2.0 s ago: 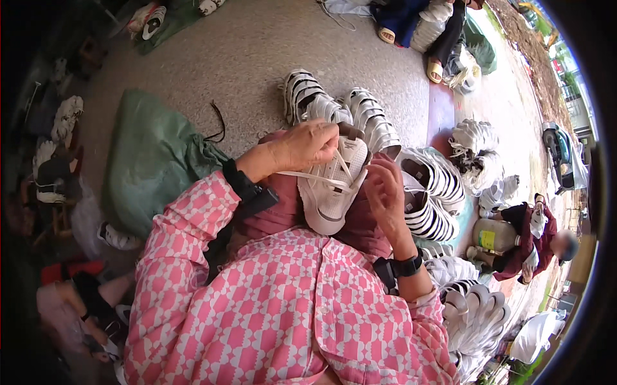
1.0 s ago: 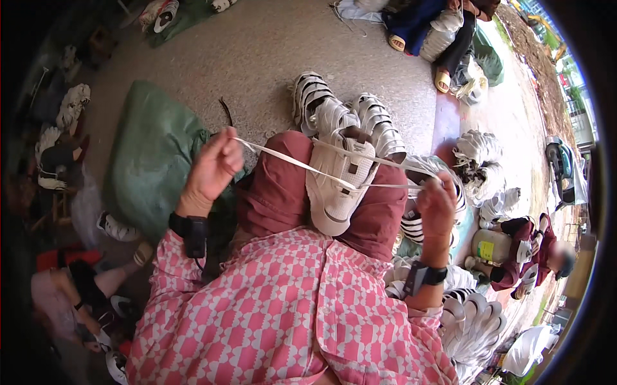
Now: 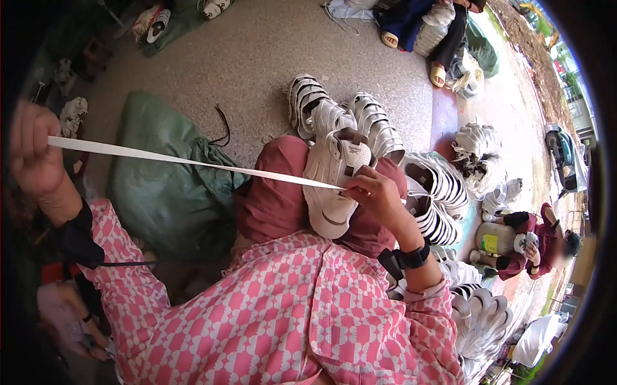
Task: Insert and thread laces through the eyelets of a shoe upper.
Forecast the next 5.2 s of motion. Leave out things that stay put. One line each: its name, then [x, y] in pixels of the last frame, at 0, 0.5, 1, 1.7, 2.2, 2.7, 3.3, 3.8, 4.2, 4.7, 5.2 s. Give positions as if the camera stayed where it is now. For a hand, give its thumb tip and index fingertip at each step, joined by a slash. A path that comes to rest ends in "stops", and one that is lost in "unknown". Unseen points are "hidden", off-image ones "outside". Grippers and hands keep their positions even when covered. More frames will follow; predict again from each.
white shoelace: [326, 186] [327, 183] [332, 184] [328, 185] [335, 193] [352, 194] [353, 193] [372, 178] [358, 191] [331, 182] [336, 184]
right hand: [348, 194]/[348, 187] [343, 192]/[342, 186] [338, 191]/[339, 187] [334, 189]/[338, 185] [342, 192]/[337, 188] [387, 149]/[383, 146] [496, 139]/[495, 132] [506, 166]/[505, 156] [494, 194]/[494, 188] [448, 172]/[444, 171] [372, 177]/[368, 181]

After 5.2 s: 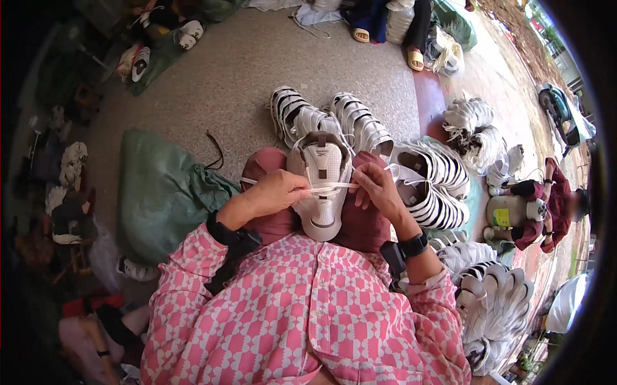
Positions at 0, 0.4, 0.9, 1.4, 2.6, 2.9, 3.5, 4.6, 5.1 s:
white shoelace: [325, 187] [325, 185] [329, 184] [339, 188] [323, 171] [321, 179] [328, 185] stops
left hand: [309, 195]/[306, 193] [290, 171]/[294, 167] [285, 154]/[294, 134] [337, 179]/[341, 175] [182, 91]/[180, 94] [257, 145]/[253, 134] [320, 178]/[316, 173] [335, 174]/[324, 172] [326, 180]/[315, 175]
right hand: [357, 173]/[355, 178] [358, 171]/[356, 176] [353, 184]/[351, 190] [349, 186]/[347, 189] [351, 172]/[352, 168] [355, 172]/[351, 167] [353, 187]/[347, 182] [343, 187]/[345, 184] [360, 183]/[356, 172]

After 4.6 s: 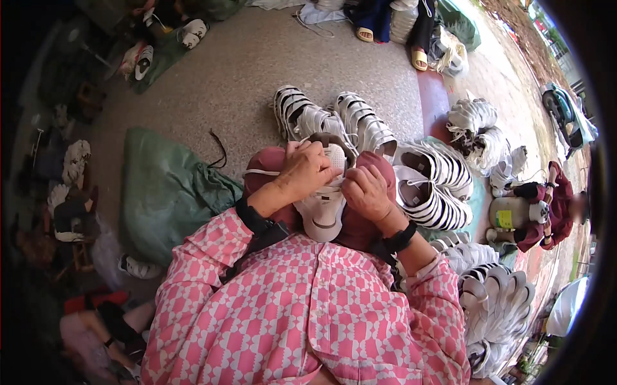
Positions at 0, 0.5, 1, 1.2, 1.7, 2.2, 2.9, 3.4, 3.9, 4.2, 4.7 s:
left hand: [337, 174]/[327, 172] [328, 180]/[317, 175] [319, 180]/[315, 176] [322, 184]/[316, 180] [327, 183]/[319, 180] [324, 188]/[319, 186] [331, 187]/[326, 184] [289, 127]/[299, 138] [230, 145]/[226, 134] [323, 173]/[321, 163] [320, 147]/[317, 143]
right hand: [345, 187]/[347, 184] [362, 183]/[358, 172] [352, 191]/[347, 174] [348, 191]/[345, 176] [346, 189]/[345, 178] [349, 194]/[343, 178] [349, 193]/[343, 178] [346, 194]/[343, 179] [354, 193]/[350, 181] [355, 187]/[348, 170] [353, 188]/[346, 171]

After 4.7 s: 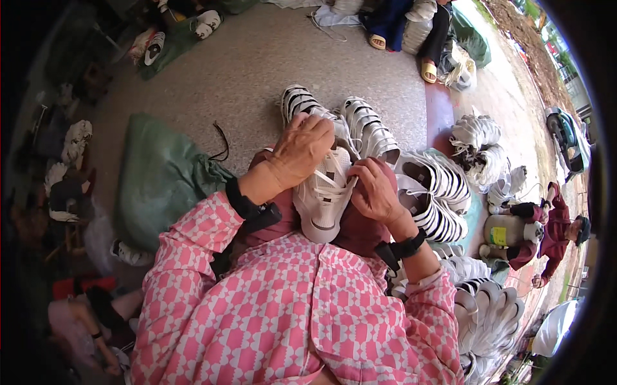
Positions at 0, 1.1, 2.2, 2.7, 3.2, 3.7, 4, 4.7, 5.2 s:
white shoelace: [330, 184] [327, 186] [324, 188] [328, 191] [323, 188] [344, 187] [346, 187] [353, 176] [326, 181]
left hand: [328, 147]/[327, 144] [165, 157]/[169, 155] [314, 181]/[312, 180] [321, 181]/[316, 181] [319, 182]/[328, 167] [324, 194]/[329, 180] [335, 191]/[328, 184] [329, 195]/[341, 173] [273, 163]/[277, 186]
right hand: [357, 191]/[352, 174] [471, 209]/[470, 207] [338, 197]/[332, 188] [335, 199]/[334, 188] [339, 180]/[335, 175] [380, 141]/[377, 141] [381, 139]/[372, 142] [526, 144]/[525, 139] [488, 155]/[474, 149]

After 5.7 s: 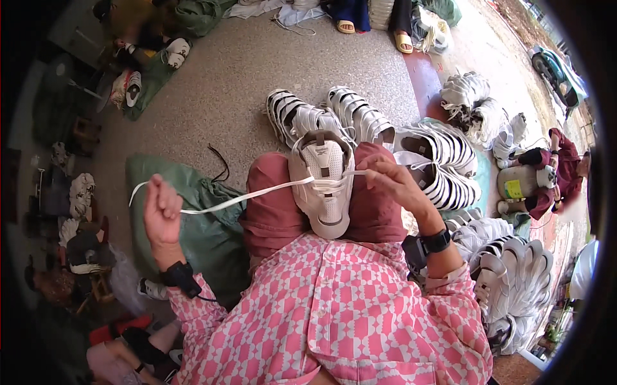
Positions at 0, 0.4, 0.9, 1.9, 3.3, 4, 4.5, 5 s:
white shoelace: [311, 181] [328, 181] [329, 184] [326, 183] [310, 176] [319, 183] [309, 176] [312, 181]
left hand: [147, 185]/[154, 181] [299, 146]/[305, 152] [334, 156]/[327, 143] [323, 174]/[329, 137] [140, 171]/[136, 175] [317, 176]/[313, 168] [247, 155]/[240, 168] [293, 190]/[286, 184]
right hand: [369, 176]/[362, 175] [476, 155]/[469, 161] [445, 156]/[446, 142] [343, 176]/[340, 173] [366, 149]/[363, 141] [331, 149]/[332, 140] [330, 146]/[330, 148] [330, 157]/[326, 152]

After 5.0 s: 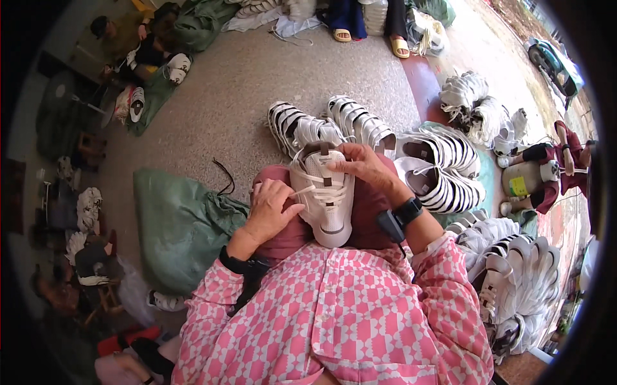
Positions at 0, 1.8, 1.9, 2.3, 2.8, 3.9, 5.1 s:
white shoelace: [314, 190] [319, 189] [319, 189] [323, 189] [327, 186] [347, 185] [331, 189]
left hand: [296, 199]/[289, 194] [316, 181]/[314, 181] [316, 181]/[314, 181] [323, 181]/[321, 178] [324, 178]/[325, 160] [318, 165]/[324, 152] [319, 183]/[316, 180]
right hand: [330, 166]/[327, 161] [333, 167]/[326, 165] [333, 167]/[326, 165] [335, 167]/[328, 164] [338, 168]/[330, 163] [486, 161]/[487, 168] [346, 187]/[348, 181]

